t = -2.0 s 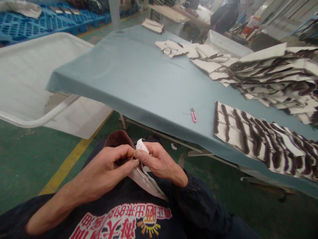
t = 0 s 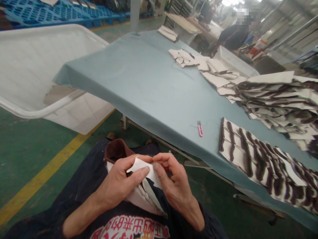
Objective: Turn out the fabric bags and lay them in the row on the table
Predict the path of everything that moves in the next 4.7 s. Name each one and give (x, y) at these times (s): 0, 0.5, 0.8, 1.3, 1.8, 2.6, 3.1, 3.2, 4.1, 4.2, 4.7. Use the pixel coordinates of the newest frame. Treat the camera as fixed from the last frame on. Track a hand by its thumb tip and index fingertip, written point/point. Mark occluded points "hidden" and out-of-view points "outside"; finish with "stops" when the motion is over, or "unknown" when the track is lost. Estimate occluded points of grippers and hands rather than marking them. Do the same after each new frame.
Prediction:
cream fabric bag with brown lining: (135, 190) (138, 187) (144, 191) (137, 185) (137, 180) (136, 175) stops
white label strip: (144, 169) (147, 166) (151, 165) (157, 157) (158, 170) (141, 162) (140, 159) (140, 159) (136, 162) stops
left hand: (149, 167)/(153, 163) (149, 164)/(145, 172) (151, 170)/(151, 178) (136, 163)/(133, 176) (133, 170)/(134, 179) (137, 161)/(141, 169) (136, 159)/(145, 163) (135, 156)/(145, 160) (132, 165)/(136, 163) (132, 166)/(136, 164) (135, 163)/(137, 166)
right hand: (152, 165)/(149, 163) (154, 165)/(152, 160) (147, 168)/(148, 164) (157, 153)/(155, 156) (157, 167)/(158, 172) (146, 159)/(141, 163) (144, 155)/(139, 160) (144, 155)/(139, 159) (141, 156)/(137, 161) stops

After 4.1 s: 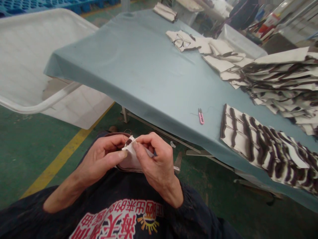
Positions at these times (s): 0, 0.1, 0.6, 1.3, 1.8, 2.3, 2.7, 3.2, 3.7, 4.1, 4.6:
cream fabric bag with brown lining: (131, 161) (131, 161) (130, 161) (128, 151) (125, 150) (128, 167) (137, 166) (141, 162) (138, 161) (130, 154) (136, 165)
white label strip: (132, 149) (132, 149) (132, 148) (133, 149) (137, 158) (142, 169) (148, 154) (150, 152) (146, 154) (140, 156) (141, 178)
left hand: (129, 153)/(132, 151) (128, 153)/(132, 151) (131, 150)/(133, 153) (127, 148)/(131, 155) (125, 151)/(130, 159) (128, 155)/(128, 169) (141, 152)/(141, 156) (145, 140)/(138, 152) (144, 141)/(135, 152) (134, 138)/(129, 143) (142, 152)/(130, 163)
right hand: (136, 142)/(132, 147) (135, 142)/(131, 147) (134, 143)/(131, 148) (135, 143)/(132, 150) (127, 146)/(135, 148) (130, 150)/(137, 151) (142, 153)/(144, 150) (142, 147)/(151, 156) unknown

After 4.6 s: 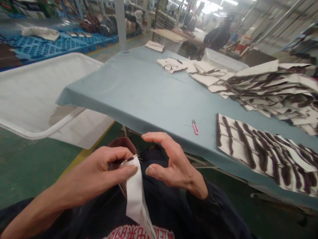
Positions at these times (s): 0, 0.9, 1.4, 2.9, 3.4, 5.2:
cream fabric bag with brown lining: (130, 178) (134, 187) (133, 188) (137, 191) (136, 191) (141, 187)
white label strip: (134, 189) (126, 191) (127, 188) (131, 191) (132, 189) (133, 195)
left hand: (135, 165)/(125, 177) (135, 166)/(123, 177) (131, 159)/(123, 176) (128, 167)/(129, 178) (127, 166)/(131, 171) (124, 170)/(131, 175)
right hand: (141, 168)/(141, 145) (131, 167)/(140, 170) (135, 164)/(139, 169) (131, 168)/(140, 172) (134, 169)/(138, 170) (127, 174)/(143, 182)

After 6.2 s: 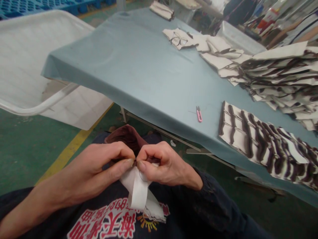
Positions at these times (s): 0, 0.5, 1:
cream fabric bag with brown lining: (132, 174) (129, 168) (127, 176)
white label strip: (140, 189) (131, 188) (121, 191)
left hand: (126, 158)/(129, 166) (122, 156)/(121, 164) (118, 156)/(106, 178)
right hand: (136, 170)/(145, 173) (119, 172)/(133, 171) (118, 169)/(129, 172)

